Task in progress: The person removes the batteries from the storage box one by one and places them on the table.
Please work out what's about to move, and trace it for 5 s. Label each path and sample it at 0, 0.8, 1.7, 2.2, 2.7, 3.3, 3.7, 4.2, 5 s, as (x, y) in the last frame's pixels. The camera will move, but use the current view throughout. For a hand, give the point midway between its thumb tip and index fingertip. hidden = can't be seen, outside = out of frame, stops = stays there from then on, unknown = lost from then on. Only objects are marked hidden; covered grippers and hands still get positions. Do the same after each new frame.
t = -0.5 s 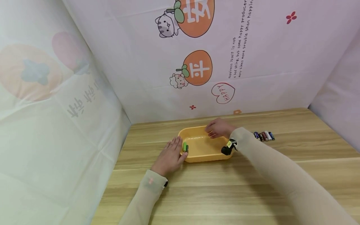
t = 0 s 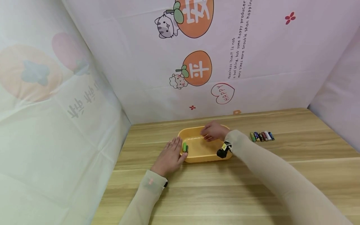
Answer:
thin black battery: (187, 149) (187, 149) (187, 149) (187, 149) (187, 149) (188, 148) (190, 149) (191, 145) (192, 142)
right hand: (204, 134) (198, 139) (193, 144) (193, 145) (192, 145) (192, 148) (195, 148) (198, 144) (194, 142)

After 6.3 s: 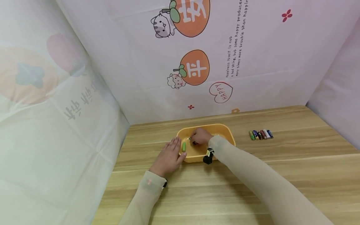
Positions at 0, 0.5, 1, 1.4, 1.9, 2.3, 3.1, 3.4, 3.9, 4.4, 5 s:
thin black battery: (192, 141) (193, 140) (194, 140) (196, 139) (199, 139) (200, 138) (207, 135) (210, 134) (218, 132) (226, 130) (234, 130)
right hand: (193, 140) (194, 140) (194, 139) (197, 139) (200, 138) (201, 137) (208, 134) (211, 132) (218, 129) (226, 127) (235, 126)

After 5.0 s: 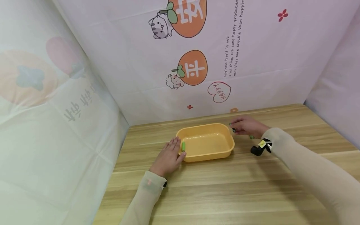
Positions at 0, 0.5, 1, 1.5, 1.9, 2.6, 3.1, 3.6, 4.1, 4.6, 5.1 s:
thin black battery: (233, 129) (241, 128) (250, 128) (259, 128) (265, 129) (270, 129) (272, 130) stops
right hand: (234, 125) (243, 124) (252, 124) (260, 124) (266, 124) (271, 125) (272, 127) (273, 128) stops

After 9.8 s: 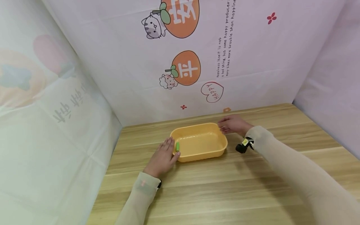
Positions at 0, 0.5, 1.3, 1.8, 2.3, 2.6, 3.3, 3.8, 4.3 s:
right hand: (222, 124) (213, 126) (203, 131) (196, 135) (190, 136) (187, 137) (184, 139) (180, 143) (177, 145)

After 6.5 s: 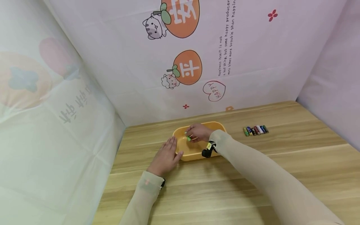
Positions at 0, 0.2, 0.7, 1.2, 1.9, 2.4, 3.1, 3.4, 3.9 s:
bright green battery: (188, 137) (190, 137) (198, 135) (204, 132) (220, 128) (226, 126) (241, 121) (246, 121) (255, 123)
right hand: (189, 134) (190, 133) (198, 130) (205, 128) (220, 124) (228, 122) (243, 116) (248, 115) (256, 117)

